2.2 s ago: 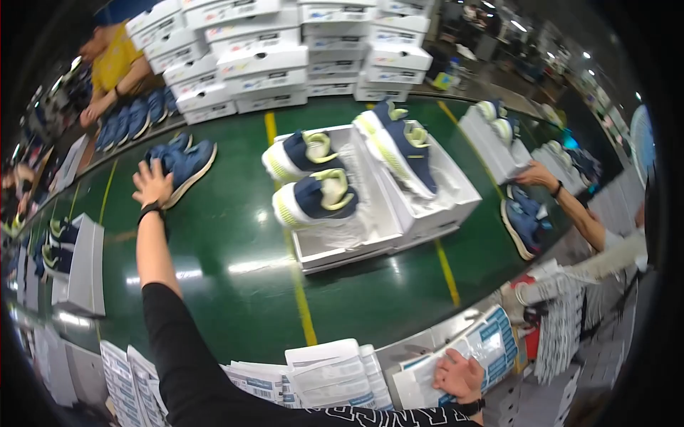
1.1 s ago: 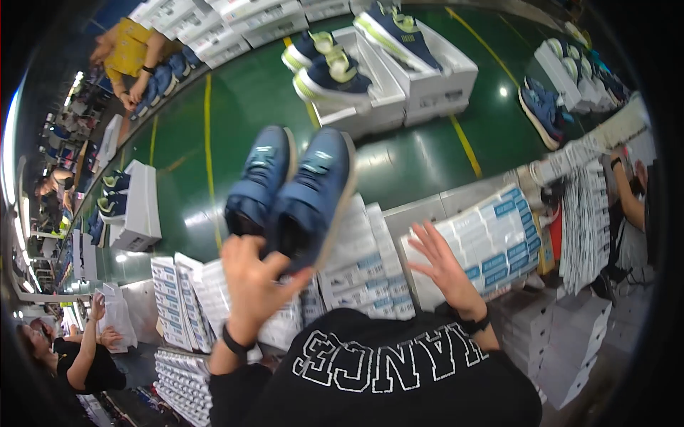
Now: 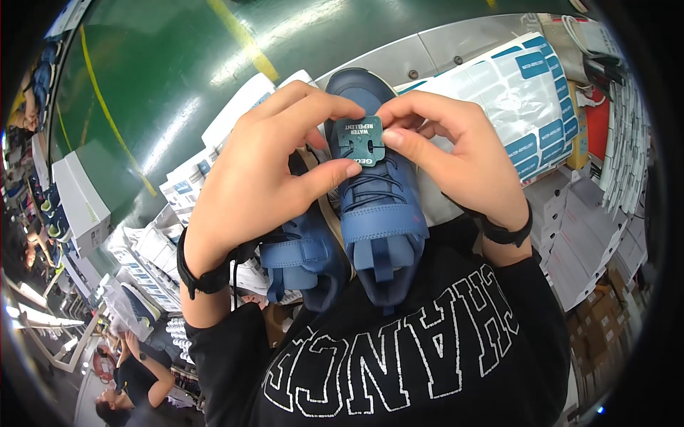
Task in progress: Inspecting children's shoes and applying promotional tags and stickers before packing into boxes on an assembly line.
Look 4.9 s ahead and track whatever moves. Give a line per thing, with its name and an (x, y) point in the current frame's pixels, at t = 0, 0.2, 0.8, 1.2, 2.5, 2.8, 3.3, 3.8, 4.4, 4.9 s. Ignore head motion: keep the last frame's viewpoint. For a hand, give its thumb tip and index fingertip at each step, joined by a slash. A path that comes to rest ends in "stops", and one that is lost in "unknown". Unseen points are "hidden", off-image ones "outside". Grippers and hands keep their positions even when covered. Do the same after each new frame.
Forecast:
blue strap sneaker, right foot: (376, 197) (376, 191) (377, 190) (382, 185) (376, 182) (373, 180) (372, 183) (370, 179) stops
left hand: (342, 170)/(354, 113) (342, 173)/(359, 119) (342, 180)/(362, 134) (345, 172)/(365, 126) (331, 186)/(359, 157) (334, 202)/(374, 170) (334, 193)/(368, 163) (335, 182)/(355, 158) (336, 178)/(344, 140) (335, 175)/(342, 134)
right hand: (392, 140)/(386, 127) (403, 154)/(390, 139) (400, 152)/(396, 145) (402, 154)/(401, 149) (403, 162)/(404, 153) (395, 159)/(396, 152) (392, 156)/(389, 154) (393, 156)/(390, 153) (397, 166)/(394, 154) (400, 168)/(397, 155)

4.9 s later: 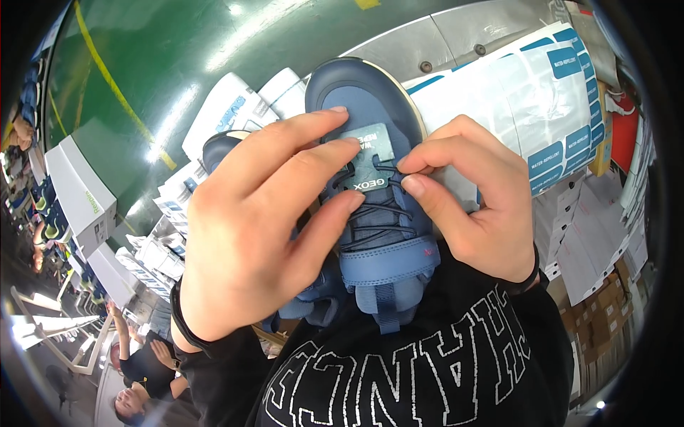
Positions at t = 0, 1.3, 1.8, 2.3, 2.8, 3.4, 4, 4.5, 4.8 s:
blue strap sneaker, left foot: (227, 152) (288, 218) (292, 214) (293, 218) (281, 225) (287, 308) (284, 246) (296, 311) (276, 336)
blue strap sneaker, right foot: (374, 197) (377, 200) (360, 222) (396, 195) (369, 213) (403, 237) (384, 211) (411, 229) (422, 230)
left hand: (337, 194)/(343, 148) (303, 302)/(258, 236) (304, 277)/(262, 217) (304, 272)/(262, 246) (296, 275)/(281, 273) (263, 289)/(253, 254) (313, 288)/(276, 262) (289, 305)/(261, 278) (271, 319)/(231, 300)
right hand: (414, 182)/(410, 169) (409, 312)/(398, 191) (399, 340)/(365, 217) (414, 251)/(449, 237) (372, 271)/(364, 268) (282, 201)/(294, 180) (404, 263)/(402, 218) (433, 261)/(374, 205) (434, 285)/(385, 205)

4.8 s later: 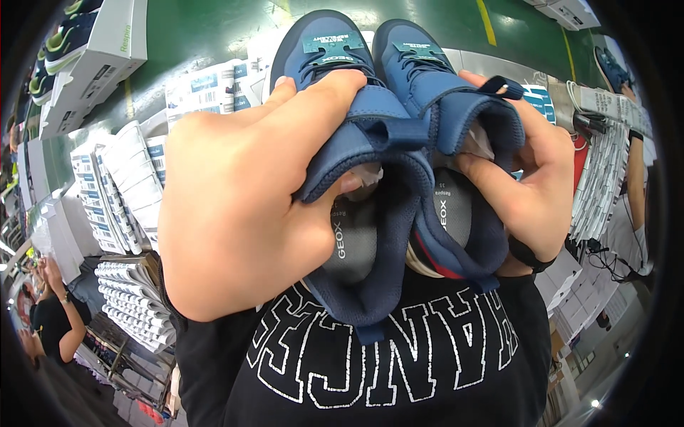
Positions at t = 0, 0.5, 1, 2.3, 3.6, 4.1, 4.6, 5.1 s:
blue strap sneaker, left foot: (353, 160) (301, 94) (290, 31) outside stops
blue strap sneaker, right foot: (449, 149) (445, 113) (430, 27) outside stops
banded bundle of shoe label sheets: hidden (58, 219) (58, 219) (68, 235) hidden hidden hidden (163, 109)
white shoe label: hidden hidden hidden hidden (141, 84) outside outside outside
left hand: (319, 174)/(357, 84) (328, 37)/outside (200, 50)/(211, 30) (109, 199)/(87, 174) (188, 233)/(161, 188) (358, 184)/(310, 140) (368, 174)/(330, 119) (237, 168)/(225, 137)
right hand: (473, 161)/(462, 84) (562, 178)/(560, 110) (461, 28)/(432, 11) (98, 185)/(99, 178) (159, 131)/(125, 117) (244, 115)/(274, 32) (328, 63)/(359, 5) outside

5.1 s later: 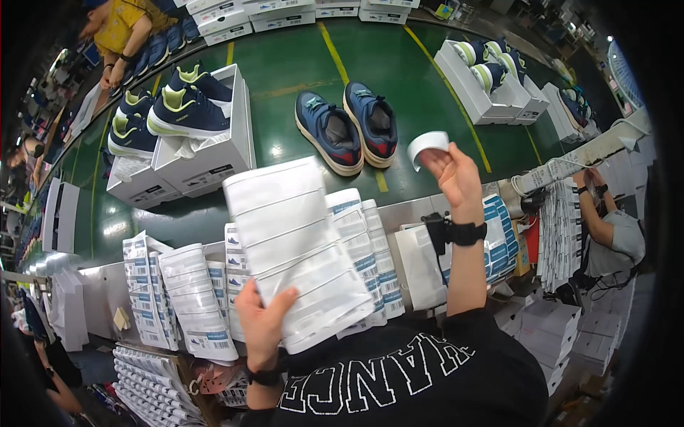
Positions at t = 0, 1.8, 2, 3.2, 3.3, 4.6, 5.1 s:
banded bundle of shoe label sheets: (296, 251) (193, 292) (94, 311) (143, 289) stops
white shoe label: (427, 145) (439, 103) stops
empty white backing sheet: hidden (574, 314) (542, 329) hidden hidden hidden hidden
blue water-repellent sticker: hidden (428, 266) (428, 266) (450, 270) (448, 270) (475, 164) (432, 131)
left hand: (293, 290)/(282, 270) (151, 280)/(168, 267) (78, 326)/(74, 313) (427, 291)/(438, 269) (437, 286)/(446, 261) (439, 299)/(448, 265) (282, 292)/(267, 270)
right hand: (452, 141)/(433, 139) (564, 355)/(567, 359) (526, 324)/(530, 326) (469, 277)/(473, 266) (463, 274)/(465, 263) (479, 164)/(478, 162) (434, 130)/(446, 121)

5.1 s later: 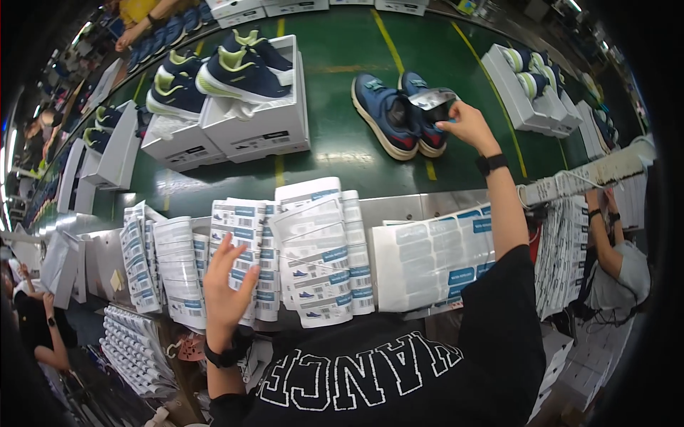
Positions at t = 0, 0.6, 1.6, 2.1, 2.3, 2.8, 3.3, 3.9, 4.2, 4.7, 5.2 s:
second blue strap sneaker, left foot: hidden hidden (168, 100) (168, 100) (168, 100) (168, 100) (169, 101) (194, 158) (183, 182) (317, 244) (319, 239)
second blue strap sneaker, right foot: hidden hidden (191, 99) (191, 99) (191, 99) (191, 99) (192, 100) (227, 142) (212, 157) (373, 242) (364, 239)
white shoebox with navy and lime sneakers: (256, 101) (256, 101) (328, 79) (379, 71) (391, 75) (452, 74) stops
second white shoebox with navy and lime sneakers: (182, 123) (186, 119) (236, 105) (285, 90) (296, 85) (376, 74) (387, 77) stops
blue water-repellent sticker: (436, 127) (450, 127) (510, 137) stops
left hand: (255, 269)/(244, 246) (148, 143)/(150, 151) (193, 124)/(212, 125) (240, 101)/(260, 104) (253, 99)/(273, 104) (338, 73)/(340, 85) (200, 126)/(183, 120) (264, 174)/(248, 157) (256, 169)/(242, 159) (314, 335)/(311, 319) (323, 271)/(317, 249)
right hand: (441, 126)/(456, 118) (466, 124)/(464, 130) (498, 195)/(498, 184) (415, 294)/(446, 266) (411, 293)/(444, 264) (417, 293)/(449, 262) (425, 294)/(457, 261) (434, 249)/(450, 224) (436, 264)/(445, 229) (387, 283)/(401, 244) (373, 255)/(375, 242)

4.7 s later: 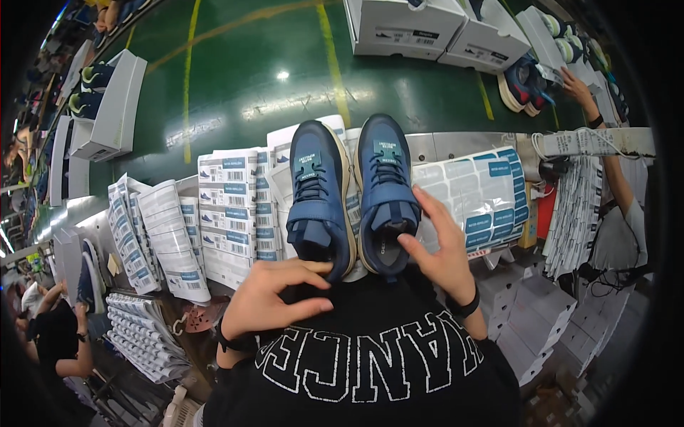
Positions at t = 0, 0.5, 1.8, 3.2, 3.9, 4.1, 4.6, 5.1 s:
second blue strap sneaker, left foot: (320, 197) (323, 194) (322, 208) (253, 161) (265, 81) (267, 64) (279, 70) (279, 70)
second blue strap sneaker, right foot: (387, 192) (377, 189) (378, 199) (431, 135) (384, 60) (324, 43) (331, 47) (331, 47)
banded bundle of shoe label sheets: (128, 235) (128, 235) (128, 235) (128, 235) (128, 235) (128, 235) (146, 229) (118, 222)
left hand: (324, 304)/(319, 286) (329, 229)/(321, 205) (314, 236)/(311, 186) (90, 217)/(129, 122) (210, 102)/(219, 66) (262, 62)/(252, 40) (144, 224)/(138, 227) (114, 222)/(108, 221)
right hand: (402, 238)/(416, 192) (387, 207)/(390, 192) (408, 221)/(384, 175) (468, 123)/(450, 85) (424, 91)/(412, 75) (359, 55)/(358, 32) (411, 84)/(402, 81) (336, 130)/(327, 124)

